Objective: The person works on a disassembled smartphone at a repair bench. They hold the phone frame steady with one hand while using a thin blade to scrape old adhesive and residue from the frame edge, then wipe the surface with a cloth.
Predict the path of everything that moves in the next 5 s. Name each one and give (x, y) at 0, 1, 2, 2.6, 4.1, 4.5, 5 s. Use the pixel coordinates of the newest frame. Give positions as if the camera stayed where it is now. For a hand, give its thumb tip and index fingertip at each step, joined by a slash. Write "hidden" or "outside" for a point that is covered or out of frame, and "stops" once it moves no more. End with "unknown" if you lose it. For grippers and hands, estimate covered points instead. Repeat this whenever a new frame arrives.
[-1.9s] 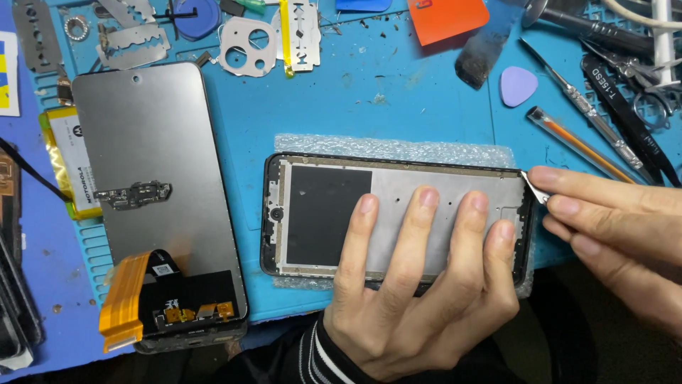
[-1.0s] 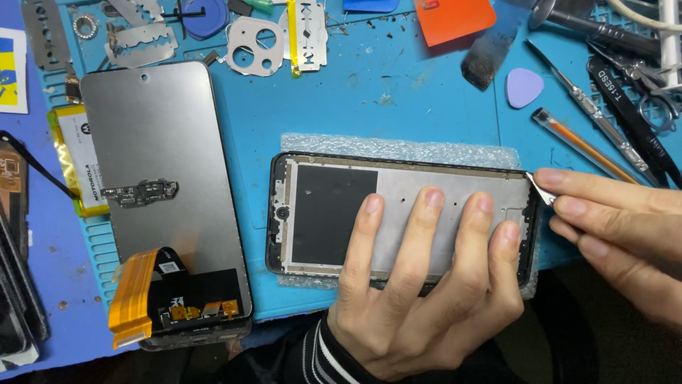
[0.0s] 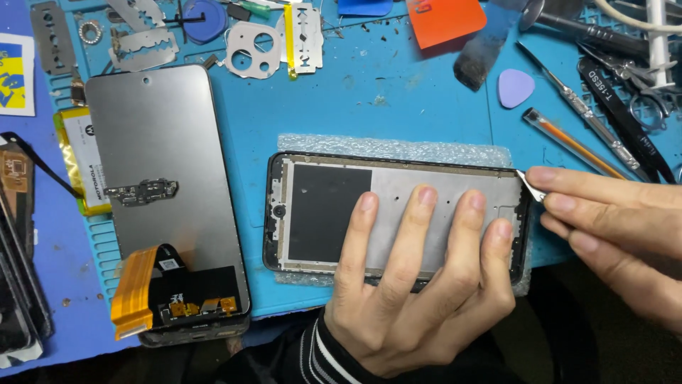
metal scalpel with thin blade: (537, 195) (526, 196) (543, 198) (541, 198) (582, 195) (538, 212) (537, 209)
right hand: (577, 244)/(542, 195) (571, 245)/(532, 198) (583, 247)/(553, 202) (578, 247)/(543, 200) (582, 261)/(573, 213) (575, 287)/(551, 215) (570, 280)/(553, 216)

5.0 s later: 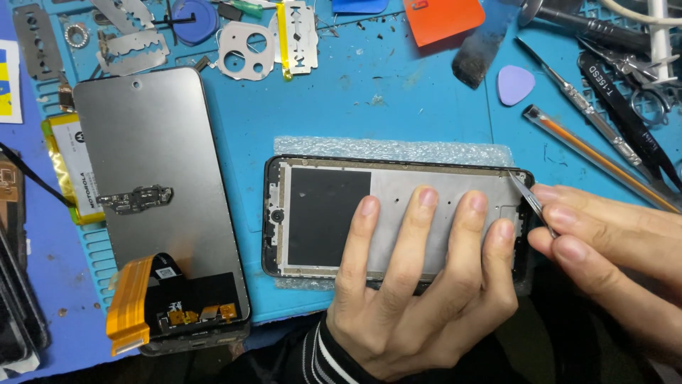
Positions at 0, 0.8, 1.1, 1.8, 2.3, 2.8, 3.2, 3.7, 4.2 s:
metal scalpel with thin blade: (536, 207) (539, 197) (535, 193) (524, 193) (527, 192) stops
right hand: (571, 278)/(552, 214) (571, 265)/(551, 213) (568, 249)/(535, 198) (563, 246)/(529, 199) (555, 234)/(536, 195) (564, 239)/(540, 192) (554, 237)/(541, 200) (565, 243)/(546, 193) (553, 235)/(544, 201)

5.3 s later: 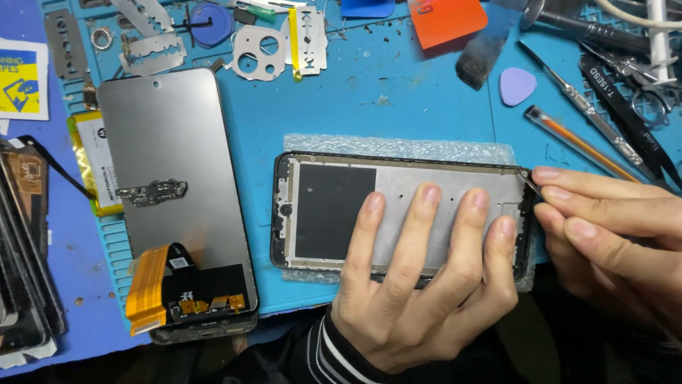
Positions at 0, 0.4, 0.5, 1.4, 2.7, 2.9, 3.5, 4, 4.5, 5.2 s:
metal scalpel with thin blade: (537, 192) (531, 191) (528, 190) (544, 193) (537, 188) (525, 191) (542, 196) (524, 189) (526, 191) (529, 192)
right hand: (576, 237)/(550, 192) (559, 235)/(538, 192) (562, 231)/(542, 195) (560, 212)/(581, 224) (548, 204)/(553, 194) (544, 212)/(538, 189) (564, 235)/(567, 212) (550, 224)/(534, 192) (560, 231)/(545, 196) (555, 237)/(551, 209)

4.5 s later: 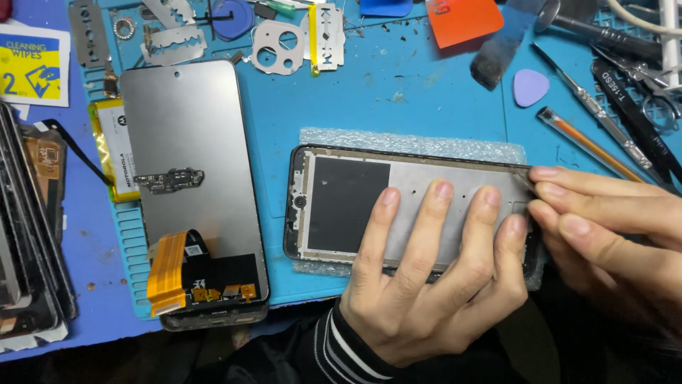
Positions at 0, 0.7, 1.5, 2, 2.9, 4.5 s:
metal scalpel with thin blade: (532, 190) (536, 191) (526, 192) (506, 193) (549, 212) hidden
left hand: (517, 237)/(515, 222) (518, 239)/(516, 223) (514, 249)/(514, 228) (505, 250)/(504, 232) (461, 251)/(467, 229) (402, 289)/(431, 253)
right hand: (564, 230)/(551, 195) (561, 235)/(558, 208) (550, 230)/(557, 213) (534, 247)/(538, 218) (566, 271)/(575, 220) unknown

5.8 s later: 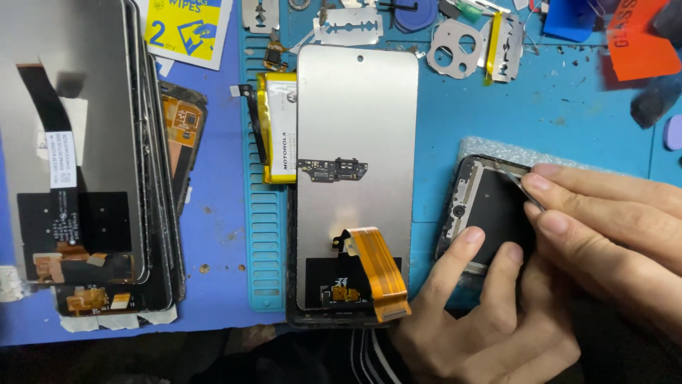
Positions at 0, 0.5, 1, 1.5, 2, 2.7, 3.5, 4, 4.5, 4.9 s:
metal scalpel with thin blade: hidden hidden (518, 197) (515, 197) (531, 200) (517, 197) (524, 201) (525, 203) (532, 205) (555, 209)
left hand: (568, 299)/(571, 274) (568, 305)/(564, 270) (574, 312)/(572, 275) (570, 311)/(569, 278) (568, 303)/(567, 274) (569, 308)/(565, 278) (571, 314)/(573, 279) (571, 312)/(570, 281) (576, 310)/(568, 282) (569, 290)/(572, 273)

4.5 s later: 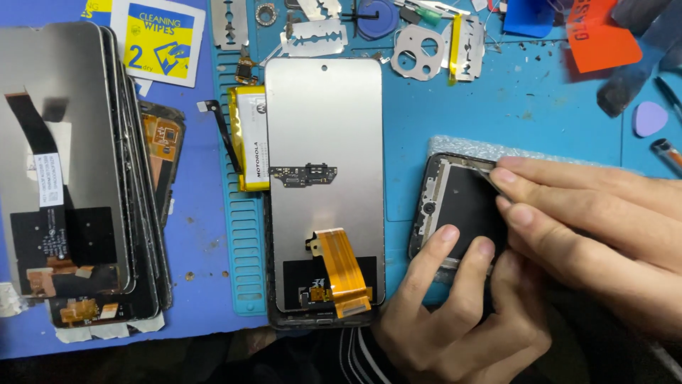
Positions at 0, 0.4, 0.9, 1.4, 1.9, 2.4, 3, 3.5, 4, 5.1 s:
metal scalpel with thin blade: (501, 192) (524, 195) (522, 196) (515, 194) (511, 195) (511, 196) (533, 198) (536, 198) (525, 204) (535, 200)
left hand: (539, 292)/(534, 265) (533, 273)/(537, 257) (532, 278)/(537, 259) (530, 268)/(533, 260) (530, 272)/(531, 262) (526, 273)/(530, 263) (534, 271)/(537, 265) (534, 270)/(536, 266) (537, 279)/(536, 270) (536, 277)/(541, 272)
right hand: (540, 249)/(501, 194) (565, 260)/(519, 206) (564, 246)/(514, 198) (564, 249)/(526, 192) (569, 257)/(530, 197) (565, 257)/(529, 196) (563, 255)/(530, 196) (574, 270)/(538, 213) (582, 273)/(555, 224) (577, 263)/(561, 229)

